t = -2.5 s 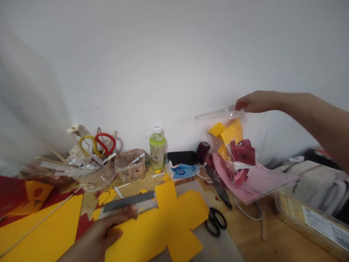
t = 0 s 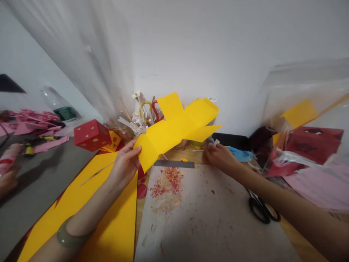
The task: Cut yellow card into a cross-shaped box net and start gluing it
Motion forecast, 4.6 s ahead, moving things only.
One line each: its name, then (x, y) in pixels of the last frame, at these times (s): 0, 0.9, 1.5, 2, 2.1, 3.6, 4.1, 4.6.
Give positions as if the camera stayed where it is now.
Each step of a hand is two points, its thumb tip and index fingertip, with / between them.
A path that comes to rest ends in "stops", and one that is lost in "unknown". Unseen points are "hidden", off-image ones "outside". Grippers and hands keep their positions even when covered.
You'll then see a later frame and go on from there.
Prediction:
yellow cross-shaped box net: (173, 130) (177, 132) (195, 199) (195, 216) (197, 215) (200, 219) stops
blue and white tissue pack: (237, 154) (234, 154) (230, 142) (224, 150) (224, 150) hidden (301, 158) (291, 154)
left hand: (143, 146)/(144, 137) (148, 148)/(148, 138) (155, 181)/(158, 176) (156, 187)/(162, 190) (159, 185)/(165, 188) (215, 158)/(218, 158) unknown
right hand: (207, 157)/(207, 154) (224, 160)/(222, 152) (230, 148)/(233, 143) (223, 153)/(220, 144) (223, 152)/(220, 144) unknown

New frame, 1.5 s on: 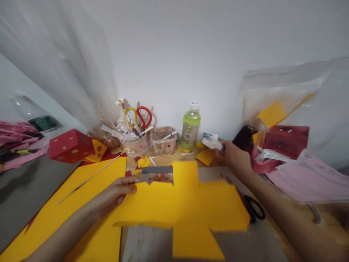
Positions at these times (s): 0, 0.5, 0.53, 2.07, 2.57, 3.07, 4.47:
yellow cross-shaped box net: (183, 205) (184, 222) (185, 221) (194, 222) stops
blue and white tissue pack: (215, 143) (211, 151) (211, 151) hidden (276, 154) (267, 152) (221, 154)
folded yellow card offcut: (206, 156) (206, 156) (206, 156) (201, 158) (205, 157) (208, 156) (207, 126)
left hand: (140, 190)/(144, 185) (142, 196)/(149, 199) (145, 193)/(152, 197) (203, 160)/(206, 159) unknown
right hand: (216, 150)/(218, 144) (210, 154)/(207, 146) (210, 154)/(207, 146) unknown

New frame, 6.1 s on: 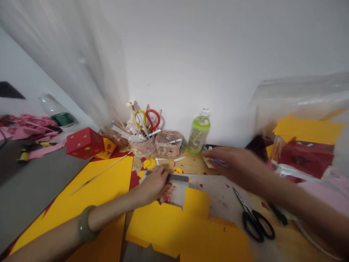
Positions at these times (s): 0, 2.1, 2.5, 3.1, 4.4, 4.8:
clear plastic bag of scraps: (303, 127) (308, 132) (292, 129) (292, 129) hidden hidden
bunch of small yellow scraps: (149, 165) (149, 165) (148, 164) (152, 163) (147, 162) (136, 195)
large yellow card sheet: (87, 207) (87, 207) (87, 207) (87, 207) (61, 232) (57, 225)
left hand: (169, 185)/(173, 178) (178, 164)/(182, 162) (137, 170)/(143, 172) (150, 165)/(150, 159) (130, 163)/(131, 165) (113, 152)/(119, 148)
right hand: (200, 162)/(199, 160) (344, 70)/(313, 87) unknown

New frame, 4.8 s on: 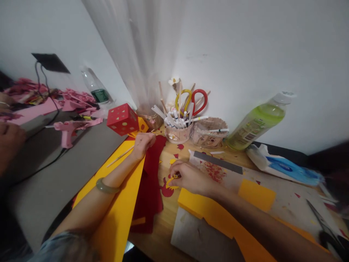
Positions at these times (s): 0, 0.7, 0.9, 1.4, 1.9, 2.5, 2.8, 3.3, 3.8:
bunch of small yellow scraps: (172, 182) (170, 194) (173, 185) (195, 155) (199, 160) (179, 159) (177, 162) (176, 164) (176, 161)
large yellow card sheet: (115, 200) (119, 204) (118, 205) (127, 200) stops
red paper circle: (167, 190) (167, 190) (167, 190) (175, 164) (174, 152) (173, 138) (172, 137) stops
left hand: (153, 136)/(158, 132) (161, 138)/(159, 146) (164, 139)/(157, 149) (174, 155)/(167, 157) unknown
right hand: (168, 177)/(171, 177) (163, 191)/(164, 187) (167, 178)/(168, 175) (192, 153)/(192, 151) (196, 157)/(196, 153) (175, 155)/(176, 154) (170, 172)/(173, 150) (171, 172)/(171, 152) (175, 160)/(175, 155)

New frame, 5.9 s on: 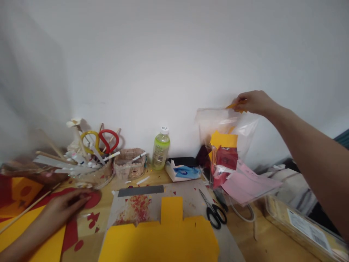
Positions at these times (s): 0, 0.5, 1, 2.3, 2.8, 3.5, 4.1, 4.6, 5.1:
red paper circle: (93, 198) (94, 197) (87, 193) (87, 198) (86, 201) stops
bunch of tiny red scraps: (93, 220) (93, 220) (93, 220) (87, 220) (87, 221) (85, 221) (80, 216) (87, 213) (87, 213)
left hand: (90, 198)/(93, 195) (92, 197)/(93, 195) (84, 191)/(89, 188) (84, 196)/(94, 188) (82, 227)/(87, 216) (77, 229)/(81, 210) (81, 197)/(76, 199) (80, 219)/(86, 216) (78, 220)/(82, 220)
right hand: (233, 109)/(233, 108) (227, 113)/(229, 117) (132, 185)/(130, 179) (89, 214)/(92, 211) (88, 215)/(91, 212) (86, 219)/(93, 207) (88, 211)/(90, 208) (89, 214)/(92, 210) (90, 214)/(93, 209)

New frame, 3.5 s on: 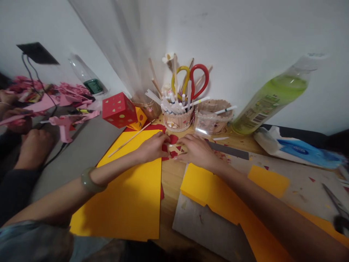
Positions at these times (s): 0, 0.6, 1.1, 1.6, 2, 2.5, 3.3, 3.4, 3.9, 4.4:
bunch of tiny red scraps: (174, 153) (171, 148) (174, 148) (174, 148) (175, 144) (184, 152) (192, 148) (192, 145) (200, 141) (188, 150)
stained grey work mat: (213, 229) (213, 229) (213, 229) (213, 229) (213, 229) (213, 229) (243, 196) (245, 198) (282, 208) (282, 208)
grey metal ruler: (226, 150) (226, 150) (226, 150) (226, 150) (226, 150) (226, 150) (222, 163) (223, 167) (232, 169) (232, 169)
left hand: (170, 155)/(171, 144) (174, 135)/(170, 135) (171, 150)/(174, 150) (170, 150)/(172, 151) (176, 149)/(173, 147) (185, 155)/(184, 154) (193, 147)/(193, 152) (194, 145)/(194, 150) (202, 149)/(204, 140) (191, 158)/(202, 144)
right hand: (175, 152)/(178, 145) (176, 147)/(176, 145) (177, 149)/(178, 148) (177, 150)/(178, 147) (179, 142)/(178, 140) (220, 152)/(222, 150) (234, 161)/(232, 165) (235, 165)/(233, 170) (247, 154)/(242, 157) (219, 155)/(216, 147)

